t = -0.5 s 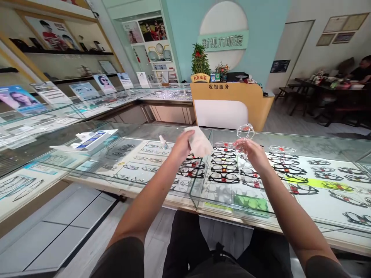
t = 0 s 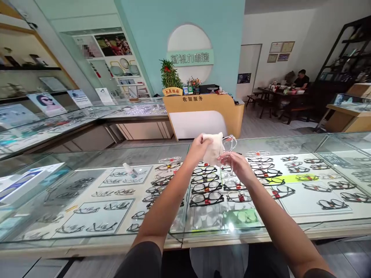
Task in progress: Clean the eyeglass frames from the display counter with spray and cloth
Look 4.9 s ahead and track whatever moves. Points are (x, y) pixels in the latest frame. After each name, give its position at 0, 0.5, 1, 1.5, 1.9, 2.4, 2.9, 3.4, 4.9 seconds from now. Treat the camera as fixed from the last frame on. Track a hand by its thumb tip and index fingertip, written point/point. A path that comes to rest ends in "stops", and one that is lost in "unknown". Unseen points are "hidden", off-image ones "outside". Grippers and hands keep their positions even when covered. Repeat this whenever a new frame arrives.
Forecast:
clear-framed eyeglasses: (227, 152) (209, 138) (204, 138) (206, 138) (205, 138) (205, 138) stops
beige cleaning cloth: (213, 148) (200, 135) (199, 137) (203, 137) (200, 141) (203, 136) (200, 141) (200, 144) (200, 147)
left hand: (213, 140)/(209, 141) (201, 134)/(195, 137) (197, 129)/(199, 135) (205, 133)/(200, 133) (202, 129)/(204, 137) (208, 135)/(214, 135) (208, 137)/(205, 138) (204, 133)/(203, 137) (201, 133)/(203, 142)
right hand: (229, 154)/(221, 158) (207, 139)/(201, 148) (205, 140)/(200, 149) (205, 140)/(199, 149) (206, 140)/(199, 150) (207, 140)/(201, 150) (207, 143)/(203, 154) (208, 143)/(204, 155) (207, 145)/(206, 158)

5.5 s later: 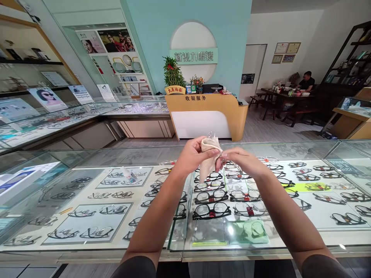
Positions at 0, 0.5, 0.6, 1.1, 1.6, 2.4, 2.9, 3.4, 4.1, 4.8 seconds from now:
clear-framed eyeglasses: (216, 148) (216, 149) (217, 149) (218, 149) (218, 149) (219, 146) (219, 146) (230, 134) stops
beige cleaning cloth: (209, 155) (210, 155) (210, 155) (212, 157) (214, 157) (214, 152) (212, 151) (217, 160) (222, 160) (223, 158)
left hand: (222, 153)/(214, 150) (217, 154)/(215, 151) (220, 154)/(216, 150) (216, 142)/(216, 151) (225, 146)/(217, 148) (224, 143)/(224, 144) (212, 135)/(217, 143) (218, 141)/(220, 154) (231, 153)/(230, 151) (234, 159)/(229, 148)
right hand: (219, 155)/(217, 171) (221, 154)/(222, 170) (221, 154)/(221, 170) (221, 154)/(221, 171) (222, 154)/(222, 172) (223, 148)/(220, 164) (223, 148)/(221, 164) (233, 133)/(224, 142) (232, 134)/(221, 140) (232, 134)/(222, 138)

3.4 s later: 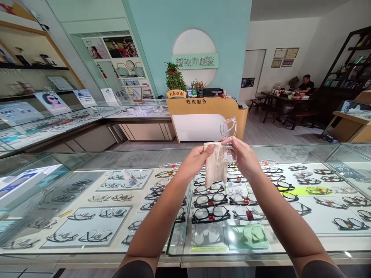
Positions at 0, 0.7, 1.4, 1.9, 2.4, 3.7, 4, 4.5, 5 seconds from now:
left hand: (217, 145)/(219, 158) (229, 157)/(229, 154) (232, 163)/(228, 151) (229, 151)/(225, 147) (222, 148)/(229, 150) (223, 148)/(228, 153) (227, 161)/(230, 152) (228, 154)/(226, 146) (223, 153)/(227, 149)
right hand: (232, 137)/(223, 146) (230, 138)/(220, 144) (231, 138)/(221, 141) (228, 142)/(217, 143) (231, 140)/(219, 142) (231, 142)/(219, 143) (232, 140)/(221, 141) (227, 144)/(217, 142) (231, 143)/(219, 143)

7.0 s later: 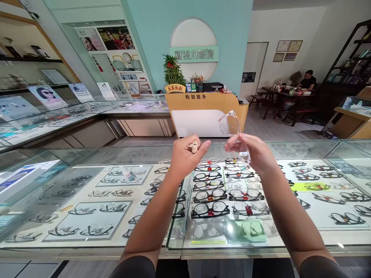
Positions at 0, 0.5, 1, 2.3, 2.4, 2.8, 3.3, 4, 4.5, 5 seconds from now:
clear-framed eyeglasses: (234, 135) (224, 150) (221, 137) (222, 133) (222, 133) (222, 133) (225, 133) (227, 132) (223, 131) (220, 132)
beige cleaning cloth: (194, 146) (202, 147) (184, 143) (185, 144) (185, 144) (185, 146) (188, 145) (189, 144) (186, 144) (184, 146)
left hand: (210, 142)/(195, 153) (224, 165)/(219, 133) (211, 148)/(194, 126) (210, 142)/(195, 125) (210, 142)/(195, 126) (209, 143)/(194, 126) (210, 143)/(198, 128) (212, 143)/(199, 128) (209, 142)/(195, 125) (210, 143)/(190, 124)
right hand: (237, 134)/(229, 146) (232, 152)/(233, 171) (248, 141)/(247, 128) (238, 144)/(248, 124) (238, 144)/(247, 124) (239, 143)/(247, 123) (239, 143)/(250, 121) (239, 143)/(252, 120) (239, 144)/(249, 119) (239, 145)/(245, 119)

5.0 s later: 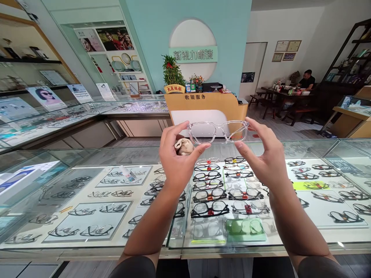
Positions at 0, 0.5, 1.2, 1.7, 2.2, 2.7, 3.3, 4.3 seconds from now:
beige cleaning cloth: (184, 146) (184, 147) (186, 146) (191, 145) (192, 145) (191, 152) (192, 156) (190, 144)
left hand: (209, 143)/(189, 124) (209, 142)/(190, 123) (209, 143)/(190, 121) (211, 143)/(194, 119) (213, 142)/(191, 118) (215, 147)/(186, 125) (217, 148)/(189, 128) (208, 139)/(193, 123)
right hand: (237, 144)/(243, 119) (236, 146)/(244, 119) (235, 145)/(247, 120) (236, 145)/(251, 120) (233, 147)/(246, 123) (233, 146)/(242, 118) (234, 146)/(241, 119) (244, 142)/(243, 123)

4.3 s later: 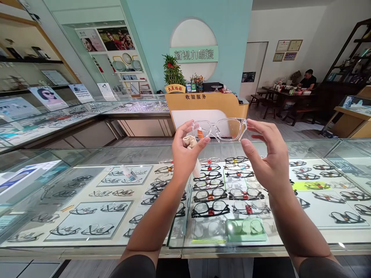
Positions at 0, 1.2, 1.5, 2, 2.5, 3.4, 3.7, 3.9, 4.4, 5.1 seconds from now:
clear-framed eyeglasses: (219, 130) (221, 133) (224, 134) (224, 135) (225, 136) (229, 142) stops
beige cleaning cloth: (190, 144) (190, 145) (194, 144) (194, 144) (196, 145) (203, 149) stops
left hand: (208, 138)/(194, 122) (214, 143)/(192, 123) (215, 143)/(197, 123) (216, 143)/(197, 123) (216, 144)/(199, 124) (225, 152)/(210, 129) (227, 155)/(211, 130) stops
right hand: (245, 141)/(244, 122) (252, 129)/(243, 127) (253, 131)/(239, 128) (253, 129)/(239, 127) (252, 131)/(240, 129) (235, 143)/(232, 143) (233, 144)/(231, 147) (234, 144)/(232, 147) (235, 144)/(233, 147) (235, 145)/(234, 149)

